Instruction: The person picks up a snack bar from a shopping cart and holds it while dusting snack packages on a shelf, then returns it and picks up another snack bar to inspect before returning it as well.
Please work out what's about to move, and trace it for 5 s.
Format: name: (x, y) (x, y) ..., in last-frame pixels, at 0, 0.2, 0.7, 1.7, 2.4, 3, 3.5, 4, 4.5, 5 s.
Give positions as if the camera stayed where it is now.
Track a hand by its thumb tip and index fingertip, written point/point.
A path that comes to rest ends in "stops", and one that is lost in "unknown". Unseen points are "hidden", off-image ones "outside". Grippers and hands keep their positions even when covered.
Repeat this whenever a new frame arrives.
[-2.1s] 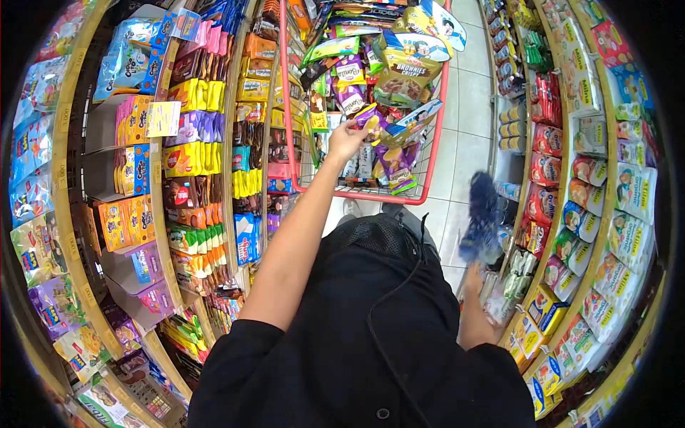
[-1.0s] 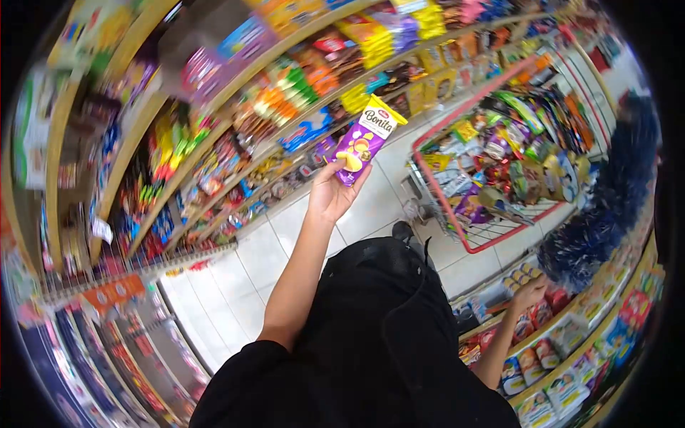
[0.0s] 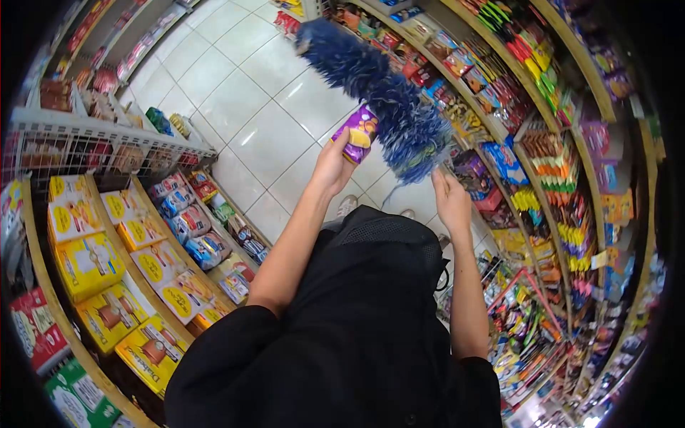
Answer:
blue feather duster: (380, 102) (342, 96) (436, 96) (349, 92) (349, 104) (358, 108) (390, 82) (364, 97) (387, 104) (341, 114)
purple and yellow Bonita snack pack: (359, 133) (335, 132) (359, 108) (345, 146) (343, 137) (360, 152) (344, 127) (354, 139) (350, 126) (347, 121)
left hand: (344, 127)/(359, 123) (327, 121)/(341, 120) (300, 100)/(361, 100) (351, 132)/(354, 124) (313, 110)/(348, 99) (339, 126)/(367, 120) (331, 112)/(360, 107) (361, 133)/(360, 117) (351, 145)/(343, 123) (295, 110)/(330, 96)
right hand: (436, 174)/(441, 187) (420, 177)/(426, 190) (475, 195)/(474, 213) (429, 177)/(437, 187) (414, 176)/(427, 185) (420, 173)/(431, 183) (439, 172)/(443, 184) (435, 176)/(445, 184) (436, 177)/(444, 186) (408, 189)/(421, 196)

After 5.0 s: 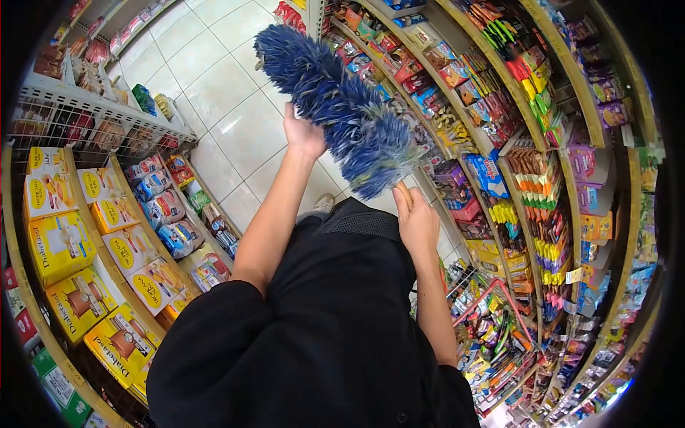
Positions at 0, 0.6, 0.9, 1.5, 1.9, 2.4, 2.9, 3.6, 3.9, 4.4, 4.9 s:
blue feather duster: (337, 109) (414, 88) (347, 95) (410, 79) (366, 89) (352, 89) (363, 107) (491, 297) (489, 291) (494, 290) (519, 286)
purple and yellow Bonita snack pack: (343, 117) (340, 109) (342, 117) (347, 133) (341, 110) (340, 147) (354, 163) (438, 190) (463, 189) (501, 172) (531, 130)
left hand: (289, 100)/(327, 90) (331, 100)/(351, 101) (336, 96)/(361, 95) (336, 118)/(351, 115) (331, 100)/(340, 95) (349, 121)/(357, 130) (371, 124)/(395, 136) (462, 186)/(458, 196) (488, 190)/(482, 189) (529, 174)/(527, 172) (560, 131)/(557, 125)
right hand: (397, 192)/(409, 200) (433, 187)/(428, 196) (405, 185)/(412, 198) (431, 178)/(431, 188) (412, 185)/(419, 191) (411, 187)/(415, 196) (414, 202)/(419, 211) (465, 339)/(461, 344) (469, 340)/(471, 346) (470, 345)/(474, 356) (571, 205)/(575, 207)

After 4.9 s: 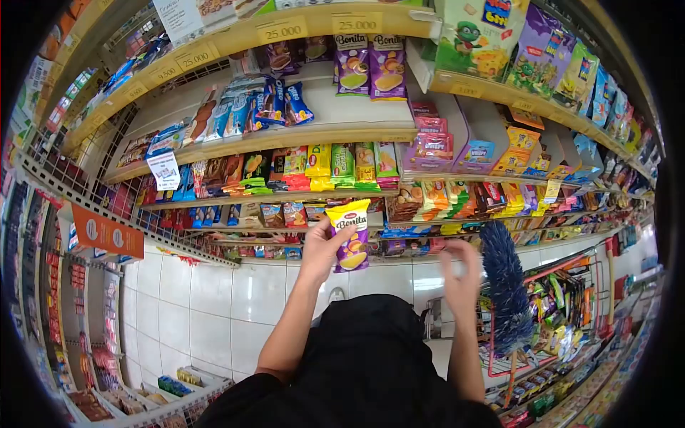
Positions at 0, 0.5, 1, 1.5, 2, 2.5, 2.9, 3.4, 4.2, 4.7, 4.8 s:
blue feather duster: (507, 291) (507, 291) (507, 291) (507, 291) (507, 291) (506, 294) (513, 294) (569, 355) (500, 397) (497, 400) (494, 399)
purple and yellow Bonita snack pack: (350, 235) (341, 164) (394, 75) (391, 73) (388, 82) stops
left hand: (353, 226)/(350, 216) (308, 169)/(314, 141) (379, 69)/(374, 59) (367, 69)/(354, 55) (301, 280)/(305, 284) (347, 309)/(346, 326) (466, 310)/(459, 303) (515, 312)/(516, 309) (494, 310)/(497, 301) (537, 291)/(532, 283) (537, 275)/(534, 276)
right hand: (442, 256)/(451, 246) (318, 184)/(330, 163) (380, 100)/(388, 91) (369, 102)/(381, 89) (413, 340)/(417, 342) (511, 369)/(520, 368) (528, 359)/(532, 357) (512, 407)/(514, 406) (494, 401)/(493, 403) stops

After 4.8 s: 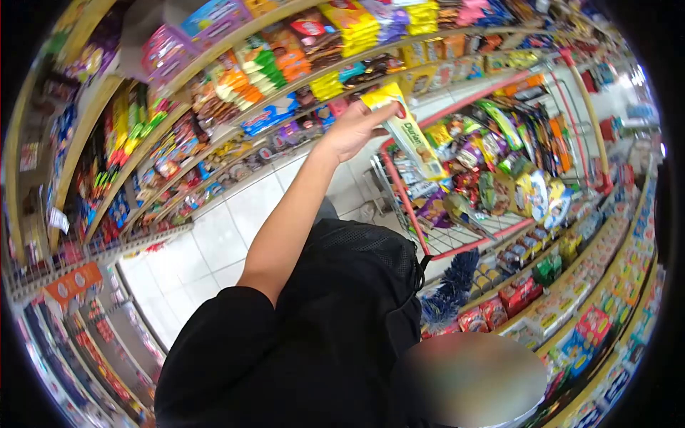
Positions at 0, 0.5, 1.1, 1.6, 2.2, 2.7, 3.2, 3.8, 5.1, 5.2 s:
blue feather duster: (452, 289) (419, 265) (350, 218) (179, 252) (156, 246) (169, 257) (148, 250) (162, 273) (212, 311) (223, 311)
yellow Durian snack bar: (407, 133) (280, 194) (198, 238) (182, 278) (179, 280) (176, 286) (179, 280) (175, 309) hidden hidden
left hand: (393, 104)/(403, 108) (272, 159)/(286, 164) (188, 227)/(197, 216) (160, 261)/(161, 253) (163, 277)/(165, 266) (150, 275)/(152, 266) (151, 269)/(152, 261) (157, 297)/(156, 289) (205, 301)/(217, 288) (205, 303)/(217, 291)
right hand: (457, 287)/(458, 291) (450, 281)/(453, 288) (364, 268)/(381, 273) (192, 263)/(203, 254) (159, 263)/(168, 255) (173, 253)/(181, 242) (158, 253)/(169, 243) (170, 300)/(180, 296) (279, 369)/(295, 361) (288, 371)/(303, 363)

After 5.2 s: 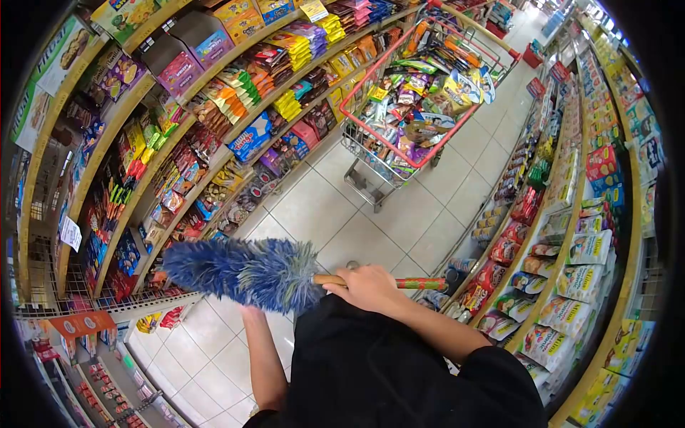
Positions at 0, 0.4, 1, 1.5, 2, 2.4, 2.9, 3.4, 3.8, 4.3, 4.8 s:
blue feather duster: (246, 274) (243, 244) (237, 226) (368, 107) (365, 105) (351, 101) stops
yellow Durian snack bar: hidden hidden (275, 270) (249, 245) (236, 249) (220, 225) (142, 144) (150, 132) (157, 128) (151, 141) (142, 138)
left hand: (226, 272)/(237, 253) (235, 266)/(251, 247) (239, 244)/(252, 239) (230, 247)/(234, 235) (221, 247)/(223, 236) (203, 225)/(205, 220) (128, 178)/(128, 170) (157, 250)/(161, 247) (159, 232)/(165, 227) (249, 314)/(254, 313) (215, 282)/(222, 284)
right hand: (329, 287)/(345, 281) (323, 276)/(339, 270) (320, 254)/(339, 254) (410, 145)/(421, 140) (416, 149)/(426, 142) (311, 161)/(314, 156) (135, 163)/(138, 162) (129, 146)/(134, 136) (138, 140)/(144, 126) (128, 146)/(144, 126) (127, 157)/(129, 144)

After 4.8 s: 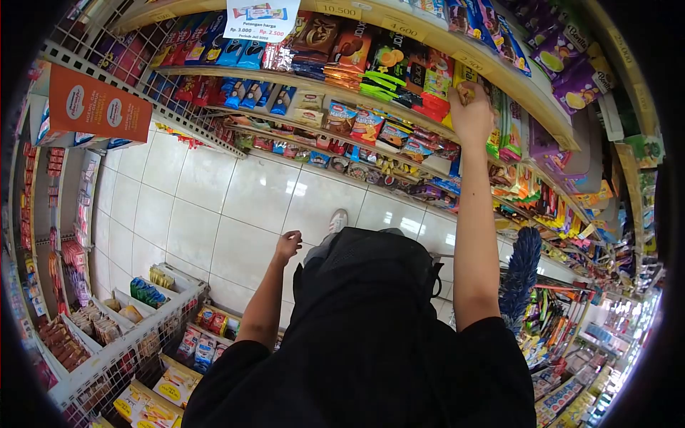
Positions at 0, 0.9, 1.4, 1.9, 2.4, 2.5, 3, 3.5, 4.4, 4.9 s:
blue feather duster: (520, 278) (520, 278) (493, 281) (521, 322) (377, 359) (362, 347) (404, 355) (418, 330) (345, 258) (390, 260)
purple and white snack pack: hidden hidden hidden (538, 316) (520, 309) (519, 309) (534, 313) (472, 264) (332, 300) (368, 320)
left hand: (301, 233)/(299, 233) (402, 250)/(398, 245) (430, 278)/(421, 271) (533, 290)/(524, 282) (518, 310)/(511, 309) (517, 309)/(513, 309) (536, 301)/(539, 293) (456, 255)/(454, 249) (315, 288)/(322, 286) (339, 312)/(343, 301)
right hand: (451, 89)/(466, 84) (481, 260)/(479, 259) (486, 354)/(490, 354) (489, 371)/(487, 371) (362, 364)/(352, 367) (350, 355)/(342, 357) (388, 365)/(387, 367) (419, 361)/(416, 365) (385, 334)/(385, 334) (410, 337)/(408, 338)

